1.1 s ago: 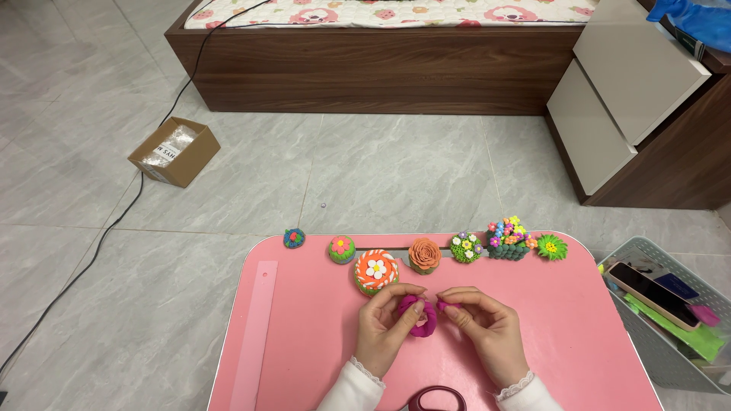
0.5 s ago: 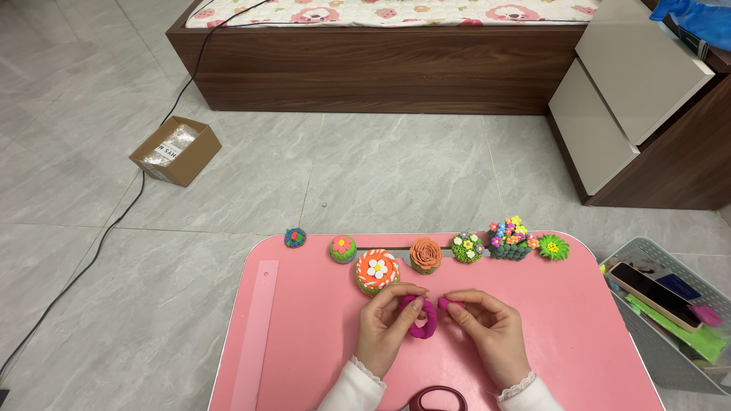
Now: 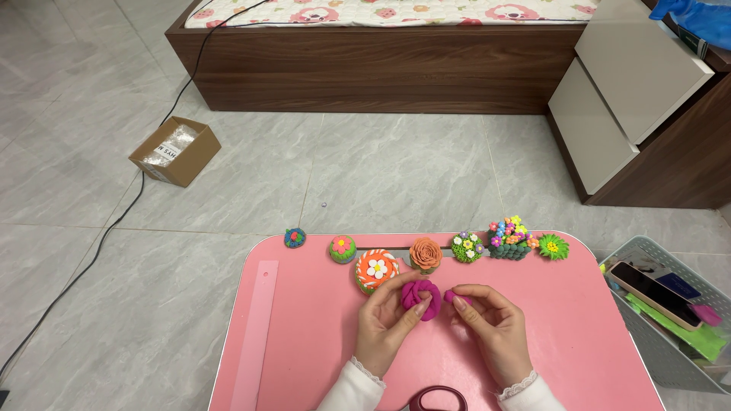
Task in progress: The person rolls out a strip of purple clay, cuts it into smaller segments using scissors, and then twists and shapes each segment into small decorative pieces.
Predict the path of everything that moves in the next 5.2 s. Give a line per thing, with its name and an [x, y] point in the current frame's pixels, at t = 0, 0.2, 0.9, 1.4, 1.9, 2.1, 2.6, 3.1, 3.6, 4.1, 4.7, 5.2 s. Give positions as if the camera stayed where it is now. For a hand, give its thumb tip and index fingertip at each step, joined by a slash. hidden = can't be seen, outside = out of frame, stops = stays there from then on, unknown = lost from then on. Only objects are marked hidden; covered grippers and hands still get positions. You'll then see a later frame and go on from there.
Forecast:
large lump of purple clay: [420, 300] [423, 303] [401, 312] [396, 313] [393, 318] [391, 321] [393, 306] [386, 313] [379, 320] [384, 324] [393, 327] [389, 317]
small piece of purple clay: [450, 297] [458, 298] [463, 297] [460, 297] [461, 297] [457, 297] [464, 293] [460, 296] [456, 300] [465, 297] [472, 300] hidden
left hand: [424, 310]/[418, 274] [427, 312]/[419, 278] [413, 300]/[420, 287] [408, 297]/[414, 303] [401, 308]/[381, 336] [391, 300]/[398, 323] [409, 299]/[421, 289] [410, 300]/[418, 281] [359, 280]/[381, 328] [399, 305]/[411, 293] [401, 313]/[407, 309] [384, 288]/[410, 282]
right hand: [458, 307]/[455, 291] [455, 310]/[454, 289] [458, 309]/[454, 278] [455, 310]/[452, 281] [455, 310]/[452, 283] [452, 313]/[453, 281] [453, 310]/[457, 274] [457, 304]/[444, 295] [450, 311]/[448, 282] [469, 298]/[453, 298] [467, 302]/[457, 284] [502, 296]/[488, 289]

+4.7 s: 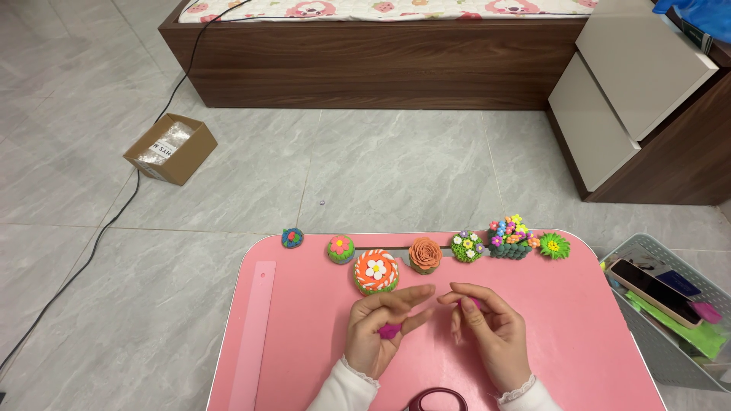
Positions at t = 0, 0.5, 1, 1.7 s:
large lump of purple clay: [389, 331] [385, 320] [381, 310] hidden
left hand: [398, 317]/[403, 313] [381, 291]/[406, 284] [396, 311]/[398, 278] [376, 289]/[399, 308]
right hand: [464, 305]/[454, 286] [500, 298]/[486, 290] [479, 300]/[474, 276] [497, 292]/[482, 280]

